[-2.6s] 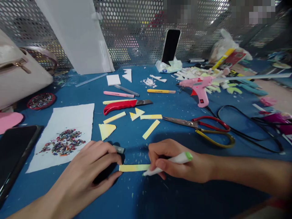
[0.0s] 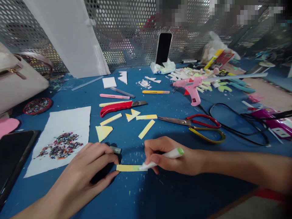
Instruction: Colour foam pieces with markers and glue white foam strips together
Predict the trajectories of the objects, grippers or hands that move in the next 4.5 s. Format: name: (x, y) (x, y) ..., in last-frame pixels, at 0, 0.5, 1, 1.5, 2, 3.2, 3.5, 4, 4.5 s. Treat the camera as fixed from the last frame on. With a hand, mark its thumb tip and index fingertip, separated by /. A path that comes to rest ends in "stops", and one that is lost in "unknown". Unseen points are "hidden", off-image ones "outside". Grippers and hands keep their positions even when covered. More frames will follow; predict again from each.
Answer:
right hand: (149, 163)/(154, 167) (148, 160)/(156, 167) (150, 159)/(160, 167) (150, 159)/(160, 165) (150, 157)/(160, 164) (152, 157)/(162, 164) (152, 159)/(161, 164) (151, 156)/(161, 164) (152, 165)/(142, 164)

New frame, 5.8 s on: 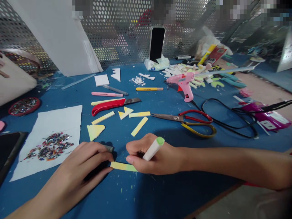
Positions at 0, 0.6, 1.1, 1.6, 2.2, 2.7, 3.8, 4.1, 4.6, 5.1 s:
white marker with green end: (151, 151) (150, 153) (150, 152) (150, 150) (150, 149) (150, 149) (151, 157) stops
yellow-green foam strip: (126, 167) (126, 167) (126, 167) (126, 167) (126, 167) (126, 167) (125, 172) stops
right hand: (129, 160)/(148, 158) (129, 160)/(148, 158) (128, 161)/(148, 158) (128, 160)/(147, 157) (128, 158)/(146, 155) (129, 158)/(146, 155) (132, 167)/(139, 167) (131, 171)/(148, 164) (129, 174)/(147, 167) (130, 178)/(145, 171)

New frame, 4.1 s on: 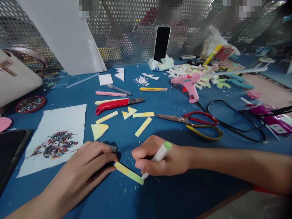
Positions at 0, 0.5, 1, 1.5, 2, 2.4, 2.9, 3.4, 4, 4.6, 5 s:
white marker with green end: (157, 159) (157, 160) (156, 161) (154, 158) (152, 155) (153, 155) (154, 159) (154, 156) (155, 156) (164, 149) (167, 152)
yellow-green foam strip: (129, 173) (129, 173) (129, 173) (129, 173) (129, 173) (129, 173) (129, 173) (129, 173) (129, 174) (118, 141) (118, 141)
left hand: (114, 165)/(118, 160) (113, 166)/(117, 161) (113, 165)/(117, 161) (113, 165)/(118, 161) (113, 165)/(118, 160) (113, 165)/(118, 160) (113, 166)/(117, 161) (113, 165)/(117, 160) (112, 165)/(117, 161) (103, 141)/(105, 136) (102, 140)/(103, 131)
right hand: (136, 173)/(153, 166) (135, 176)/(152, 169) (136, 179)/(151, 173) (136, 176)/(151, 172) (134, 167)/(149, 169) (133, 167)/(149, 168) (134, 173)/(150, 168) (133, 170)/(150, 170) (135, 162)/(152, 172) (147, 146)/(151, 165) (146, 148)/(152, 165)

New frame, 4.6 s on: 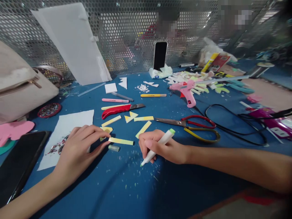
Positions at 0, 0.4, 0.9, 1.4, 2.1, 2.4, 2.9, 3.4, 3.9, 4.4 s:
white marker with green end: (158, 146) (160, 149) (160, 144) (164, 137) (170, 136) (157, 164) (153, 163) (154, 158) (156, 162) (155, 169)
large yellow foam triangle: (106, 131) (106, 131) (106, 131) (114, 144) (131, 177) (130, 174) stops
left hand: (107, 141)/(109, 137) (107, 140)/(108, 132) (105, 139)/(102, 126) (110, 148)/(110, 130) (138, 193)/(132, 161) (135, 188)/(127, 168) (133, 183)/(124, 167) (132, 184)/(123, 167) (131, 183)/(124, 166) (130, 182)/(124, 166)
right hand: (143, 142)/(148, 161) (142, 145)/(149, 161) (144, 140)/(150, 158) (152, 127)/(150, 147) (160, 122)/(153, 140) (138, 162)/(145, 168) (134, 168)/(141, 168) (136, 158)/(143, 162) (137, 161)/(144, 163) (137, 170)/(142, 171)

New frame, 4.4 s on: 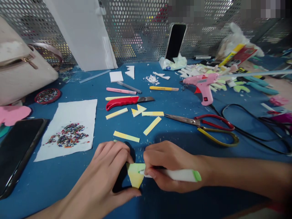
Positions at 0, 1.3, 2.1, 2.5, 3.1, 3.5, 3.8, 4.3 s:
white marker with green end: (172, 175) (176, 169) (175, 175) (178, 172) (176, 171) (175, 164) (175, 164) (173, 163)
right hand: (149, 174)/(155, 175) (152, 163)/(161, 169) (152, 173)/(161, 176) (151, 174)/(163, 175) (150, 168)/(160, 170) (150, 163)/(161, 167) (149, 163)/(160, 167) (148, 164)/(157, 166)

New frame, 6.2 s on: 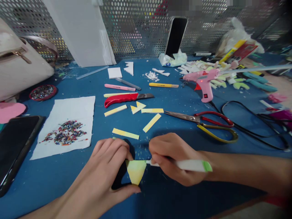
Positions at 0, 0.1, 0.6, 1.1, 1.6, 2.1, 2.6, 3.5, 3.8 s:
white marker with green end: (181, 165) (182, 173) (182, 172) (182, 172) (180, 172) (178, 174) (178, 178) (174, 175) (174, 180)
right hand: (155, 163)/(166, 166) (156, 165)/(167, 168) (157, 164)/(167, 169) (155, 164)/(165, 168) (153, 164)/(165, 167) (150, 165)/(163, 168) (149, 167)/(159, 170) (146, 170)/(155, 173) (145, 170)/(154, 174)

